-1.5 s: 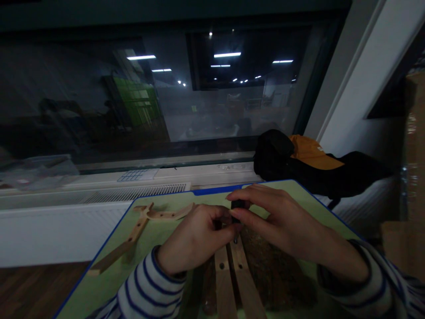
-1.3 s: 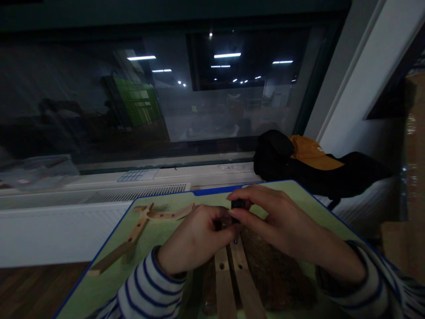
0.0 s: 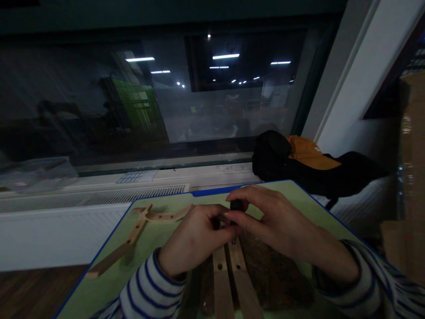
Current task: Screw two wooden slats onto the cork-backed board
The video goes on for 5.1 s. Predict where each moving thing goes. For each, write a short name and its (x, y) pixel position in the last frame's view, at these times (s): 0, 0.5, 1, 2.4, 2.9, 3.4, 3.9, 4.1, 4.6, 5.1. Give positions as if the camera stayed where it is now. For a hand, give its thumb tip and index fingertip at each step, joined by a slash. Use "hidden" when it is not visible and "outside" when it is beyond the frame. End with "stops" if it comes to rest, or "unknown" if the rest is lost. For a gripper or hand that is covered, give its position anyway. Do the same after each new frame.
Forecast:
left hand: (235, 226)/(238, 228) (235, 227)/(234, 236) (234, 229)/(235, 236) (235, 227)/(235, 232) (234, 227)/(236, 235) (238, 227)/(235, 231) (234, 227)/(232, 236) stops

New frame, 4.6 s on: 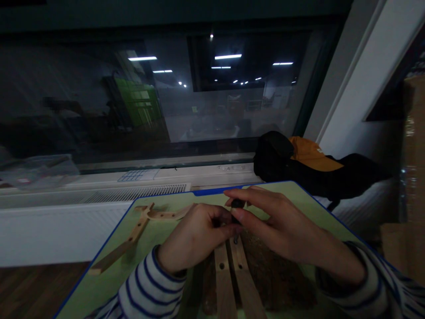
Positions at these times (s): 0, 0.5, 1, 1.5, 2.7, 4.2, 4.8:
right hand: (237, 215)/(224, 197) (234, 216)/(228, 204) (235, 216)/(227, 198) (234, 216)/(227, 202) (234, 214)/(228, 201) (237, 212)/(231, 198) (235, 212)/(228, 201)

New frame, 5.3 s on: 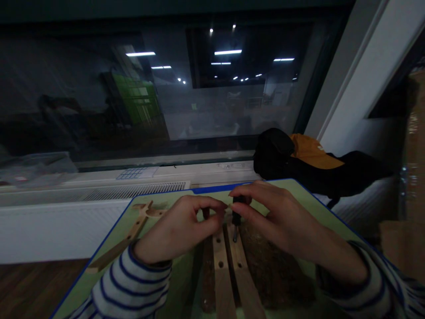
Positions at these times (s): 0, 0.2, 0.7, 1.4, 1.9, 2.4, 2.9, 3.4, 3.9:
left hand: (223, 216)/(229, 220) (223, 210)/(227, 205) (231, 218)/(240, 219) (233, 218)/(237, 225) (232, 217)/(234, 227) (231, 217)/(233, 228) (231, 218)/(233, 229) (231, 217)/(233, 229) (231, 217)/(233, 225)

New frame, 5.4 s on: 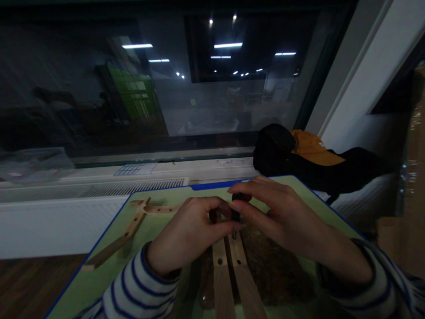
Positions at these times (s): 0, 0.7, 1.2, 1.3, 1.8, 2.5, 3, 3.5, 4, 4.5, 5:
left hand: (239, 224)/(232, 223) (235, 220)/(232, 228) (236, 219)/(234, 224) (237, 219)/(235, 225) (239, 221)/(236, 222) (238, 223)/(236, 230) (239, 222)/(236, 227) (237, 224)/(236, 230) (238, 222)/(236, 227) (237, 222)/(236, 232) (239, 222)/(241, 226)

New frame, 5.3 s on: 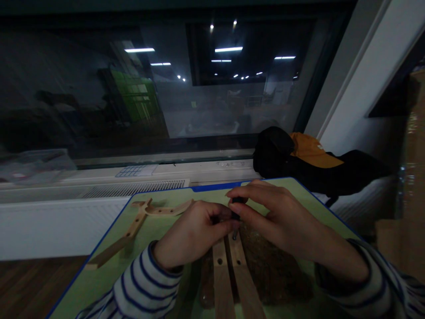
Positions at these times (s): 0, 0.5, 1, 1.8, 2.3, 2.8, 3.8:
left hand: (238, 223)/(238, 231) (236, 222)/(235, 227) (234, 224)/(230, 235) (236, 223)/(233, 233) (235, 223)/(230, 230) (234, 223)/(232, 234) (234, 223)/(233, 233)

